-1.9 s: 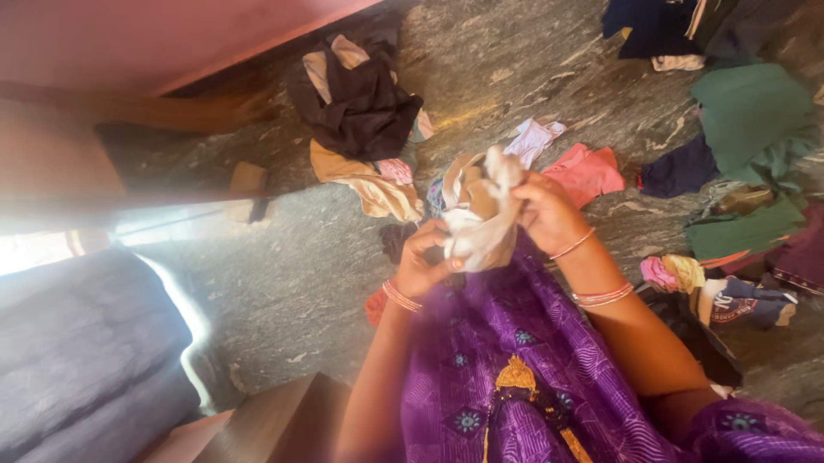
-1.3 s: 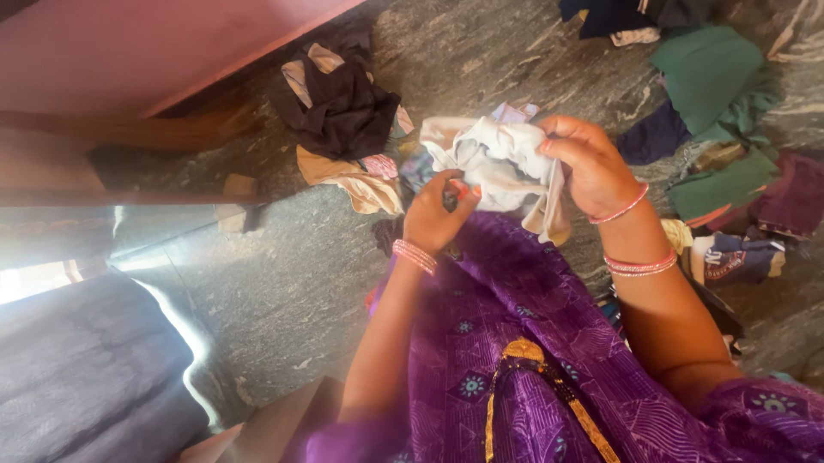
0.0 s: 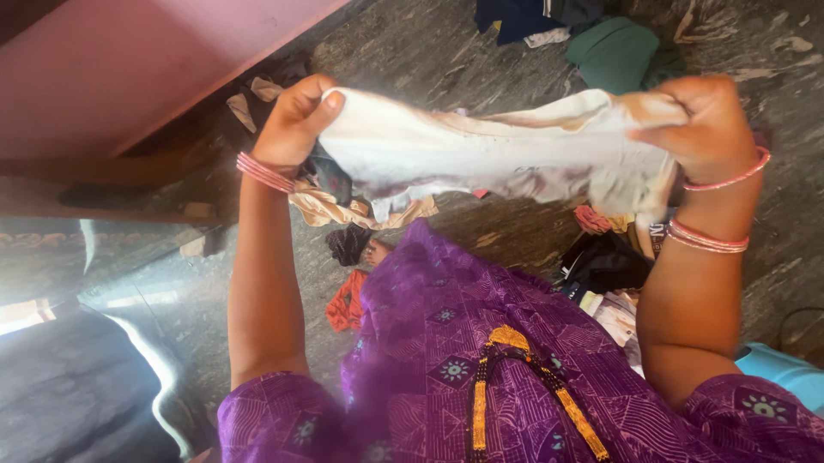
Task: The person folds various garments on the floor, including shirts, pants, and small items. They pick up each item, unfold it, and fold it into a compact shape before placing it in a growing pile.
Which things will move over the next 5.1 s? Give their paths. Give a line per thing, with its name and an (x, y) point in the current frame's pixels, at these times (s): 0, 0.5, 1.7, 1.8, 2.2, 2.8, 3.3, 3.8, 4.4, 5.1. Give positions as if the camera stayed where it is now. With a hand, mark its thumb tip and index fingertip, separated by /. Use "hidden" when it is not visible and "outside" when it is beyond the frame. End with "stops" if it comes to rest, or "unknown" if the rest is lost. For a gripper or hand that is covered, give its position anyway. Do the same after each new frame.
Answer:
white T-shirt with tan sleeves: (496, 148) (519, 129) (479, 132) (478, 137) (489, 190) (501, 144) (523, 194) (545, 159) (474, 234) (566, 239)
small gray patterned garment: (330, 174) (305, 155) hidden hidden hidden (366, 218) (407, 212) (439, 208) (459, 227) (478, 246)
left hand: (343, 94)/(345, 104) (344, 120)/(343, 102) (479, 153)/(468, 130) (475, 156)/(475, 136) (474, 192)/(480, 180) (394, 129)/(399, 115) (486, 236)/(502, 204) (489, 254)/(488, 223) (463, 220)/(465, 233) (507, 230)/(502, 223)
right hand: (621, 129)/(627, 114) (674, 85)/(685, 74) (480, 157)/(477, 98) (494, 171)/(479, 108) (519, 203)/(493, 153) (538, 173)/(536, 164) (541, 176)/(535, 158) (560, 150)/(558, 138) (496, 270)/(480, 206) (566, 278)/(568, 260)

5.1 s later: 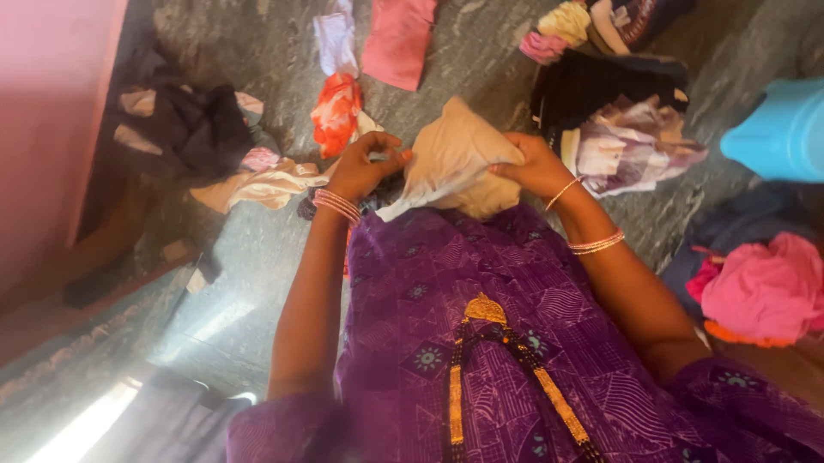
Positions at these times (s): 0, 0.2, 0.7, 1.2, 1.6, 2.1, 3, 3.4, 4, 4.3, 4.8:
white T-shirt with tan sleeves: (457, 161) (508, 133) (723, 49) (544, 202) stops
small gray patterned garment: (386, 188) (417, 165) (449, 147) (449, 135) (497, 139) (455, 167) (336, 167) (336, 187) (413, 167) (468, 57) (460, 78)
left hand: (406, 156)/(399, 146) (444, 166)/(427, 136) (482, 119)/(474, 122) (494, 98)/(488, 105) (532, 97)/(539, 99) (472, 182)/(439, 145) (330, 266)/(290, 247) (299, 267)/(272, 245) (324, 262)/(313, 236) (320, 257)/(311, 239) (337, 269)/(332, 262)
right hand: (491, 171)/(486, 148) (540, 147)/(539, 129) (702, 80)/(723, 63) (617, 92)/(625, 77) (582, 101)/(588, 60) (508, 139)/(502, 126) (338, 226)/(336, 216) (305, 290)/(286, 282) (376, 179)/(370, 165) (425, 75)/(430, 59) (418, 123)/(423, 91)

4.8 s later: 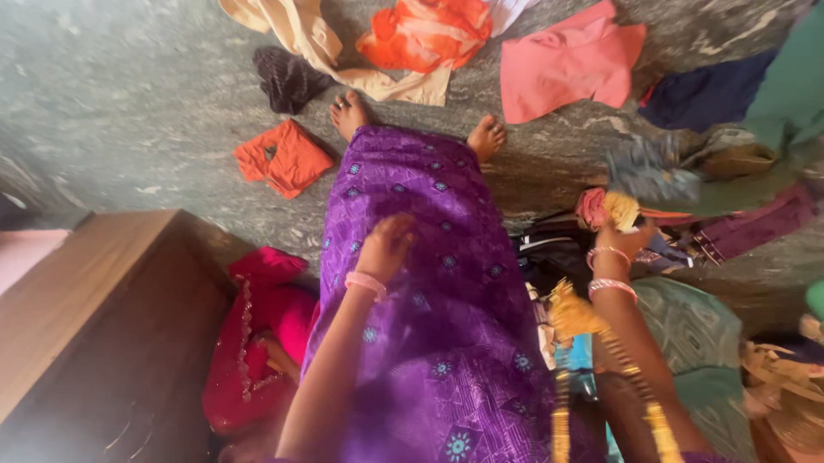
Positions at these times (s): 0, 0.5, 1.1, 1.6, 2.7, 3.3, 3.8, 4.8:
small dark striped garment: (291, 78) (291, 78) (328, 79) (325, 73) (457, 33) (493, 73) (560, 158) (653, 128)
left hand: (406, 233)/(407, 216) (323, 129)/(306, 113) (322, 99)/(320, 94) (354, 120)/(347, 117) (393, 99)/(437, 85) (476, 130)/(489, 100) (512, 196)/(549, 186) (506, 149)/(525, 136)
right hand: (610, 205)/(660, 207) (427, 113)/(432, 94) (390, 119)/(391, 107) (347, 93)/(345, 74) (507, 69)/(501, 77) (514, 144)/(507, 129) (582, 180)/(587, 164) (542, 115)/(546, 105)

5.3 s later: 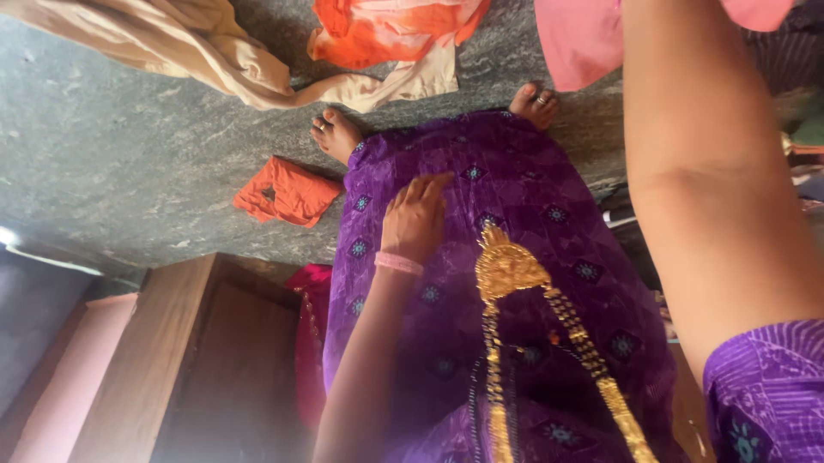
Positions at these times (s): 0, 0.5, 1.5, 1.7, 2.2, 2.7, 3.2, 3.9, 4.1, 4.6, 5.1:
small white vest: outside (517, 8) (542, 380) (642, 373) outside outside outside outside outside outside outside
left hand: (441, 198)/(448, 171) (439, 198)/(446, 169) (424, 298)/(446, 281) (313, 370)/(322, 375) outside outside outside outside unknown

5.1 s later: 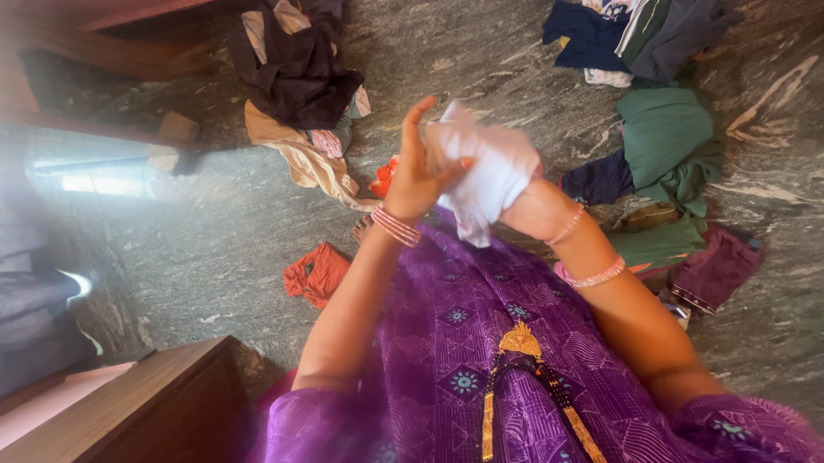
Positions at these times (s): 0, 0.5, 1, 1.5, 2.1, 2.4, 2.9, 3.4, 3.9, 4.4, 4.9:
small white vest: (483, 167) (487, 134) (491, 155) (510, 161) (451, 183) (455, 211) (531, 277) (569, 324) (540, 280) stops
left hand: (472, 167)/(434, 100) (493, 145)/(477, 63) (403, 121)/(410, 112) (445, 159)/(452, 137) (468, 212)/(481, 200) (479, 211)/(488, 200) (485, 230)/(488, 225) (502, 254)/(503, 254) (450, 257)/(452, 256) (399, 256)/(400, 256) (367, 252)/(368, 251)
right hand: (497, 159)/(473, 137) (531, 141)/(573, 99) (525, 155)/(497, 128) (596, 150)/(589, 111) (462, 225)/(484, 164) (490, 229)/(493, 203) (569, 273)/(573, 253) (572, 322)/(594, 315) (515, 269)/(520, 258) (447, 247)/(447, 240) (374, 239)/(376, 233)

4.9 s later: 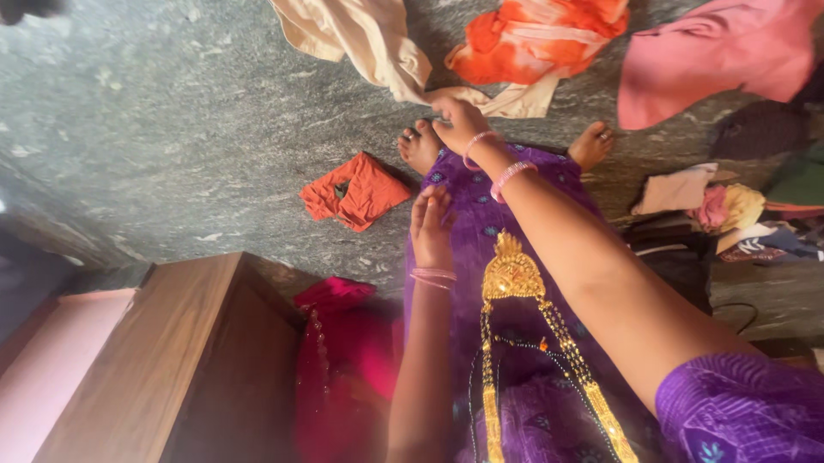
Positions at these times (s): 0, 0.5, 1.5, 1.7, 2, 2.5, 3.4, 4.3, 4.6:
cream pants: (373, 45) (357, 69) (684, 439) outside outside hidden outside hidden hidden
left hand: (431, 201)/(431, 191) (405, 197)/(407, 187) (539, 286)/(556, 238) (548, 322)/(560, 261) (538, 321)/(548, 275) outside outside unknown
right hand: (434, 123)/(436, 105) (392, 114)/(391, 107) (602, 273)/(600, 265) (701, 304)/(712, 301) outside unknown

